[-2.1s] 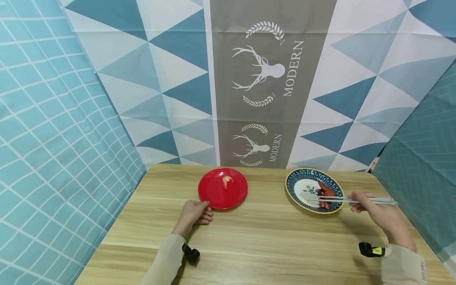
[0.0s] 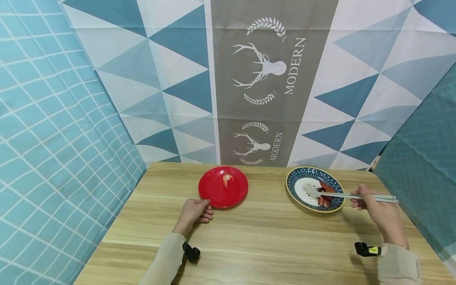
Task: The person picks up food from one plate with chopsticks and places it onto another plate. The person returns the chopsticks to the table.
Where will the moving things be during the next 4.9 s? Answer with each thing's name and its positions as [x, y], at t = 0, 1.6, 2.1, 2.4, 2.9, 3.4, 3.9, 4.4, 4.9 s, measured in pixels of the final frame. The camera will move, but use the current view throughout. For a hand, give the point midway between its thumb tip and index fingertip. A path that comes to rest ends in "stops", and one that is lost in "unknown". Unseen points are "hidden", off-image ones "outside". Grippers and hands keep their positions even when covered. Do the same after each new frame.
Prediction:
pair of pale green chopsticks: [356, 196] [346, 194] [348, 195] [348, 194] [349, 193] [349, 192] [343, 190] [340, 191] [336, 190]
white slice of food: [311, 190] [309, 189] [307, 190] [304, 190] [303, 190] [303, 189] [297, 187] [296, 188] [290, 188]
right hand: [355, 192] [344, 190] [346, 188] [347, 188] [346, 188] [346, 187] [341, 186] [341, 187] [337, 185]

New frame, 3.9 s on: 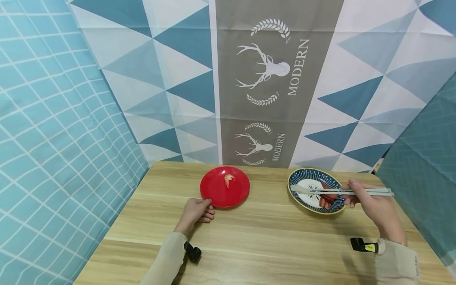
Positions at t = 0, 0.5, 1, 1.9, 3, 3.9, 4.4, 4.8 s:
pair of pale green chopsticks: [345, 192] [342, 192] [338, 191] [332, 191] [327, 189] [318, 190] stops
white slice of food: [299, 188] [297, 189] [292, 189] [287, 190] [282, 190] [275, 192] [274, 192] [272, 196]
right hand: [343, 188] [343, 188] [339, 187] [331, 186] [325, 184] [316, 185] stops

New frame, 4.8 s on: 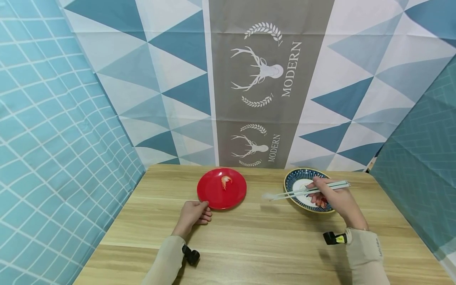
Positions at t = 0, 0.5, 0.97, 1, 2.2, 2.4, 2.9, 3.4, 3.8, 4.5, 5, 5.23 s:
pair of pale green chopsticks: [311, 191] [308, 191] [304, 191] [303, 191] [291, 190] [290, 190] [285, 191] stops
white slice of food: [269, 196] [267, 199] [265, 201] [264, 201] [255, 199] [255, 199] [249, 202] stops
right hand: [309, 185] [307, 186] [302, 185] [302, 185] [291, 185] [290, 185] [284, 187] [281, 189] stops

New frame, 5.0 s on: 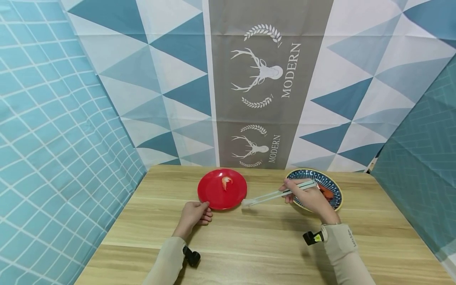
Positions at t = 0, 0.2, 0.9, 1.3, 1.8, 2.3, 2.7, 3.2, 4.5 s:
pair of pale green chopsticks: [282, 193] [282, 192] [281, 191] [280, 191] [278, 190] [277, 191] [275, 189] [270, 189] [263, 188]
white slice of food: [247, 203] [247, 203] [245, 202] [244, 201] [242, 199] [241, 199] [240, 196] [237, 192] [235, 189]
right hand: [279, 189] [280, 189] [279, 187] [277, 187] [275, 186] [274, 186] [273, 185] [269, 184] [260, 185]

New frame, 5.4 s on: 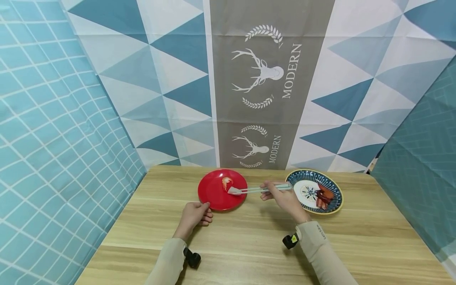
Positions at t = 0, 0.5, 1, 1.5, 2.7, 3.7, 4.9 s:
pair of pale green chopsticks: [264, 189] [263, 187] [265, 186] [265, 190] [299, 196] [329, 200] [350, 203]
right hand: [260, 185] [260, 184] [262, 183] [262, 186] [298, 192] [329, 196] [349, 199]

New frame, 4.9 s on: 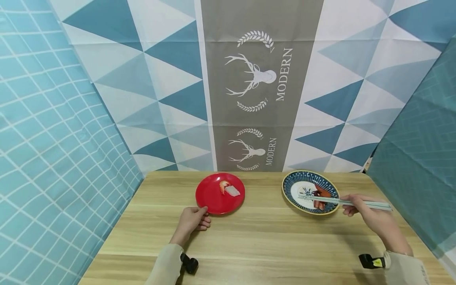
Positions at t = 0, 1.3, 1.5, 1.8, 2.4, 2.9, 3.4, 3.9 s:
pair of pale green chopsticks: [346, 202] [366, 203] [367, 203] [370, 204] [371, 201] [370, 199] [367, 198] [364, 199]
right hand: [344, 198] [364, 198] [368, 198] [368, 199] [368, 195] [368, 193] [366, 193] [362, 193]

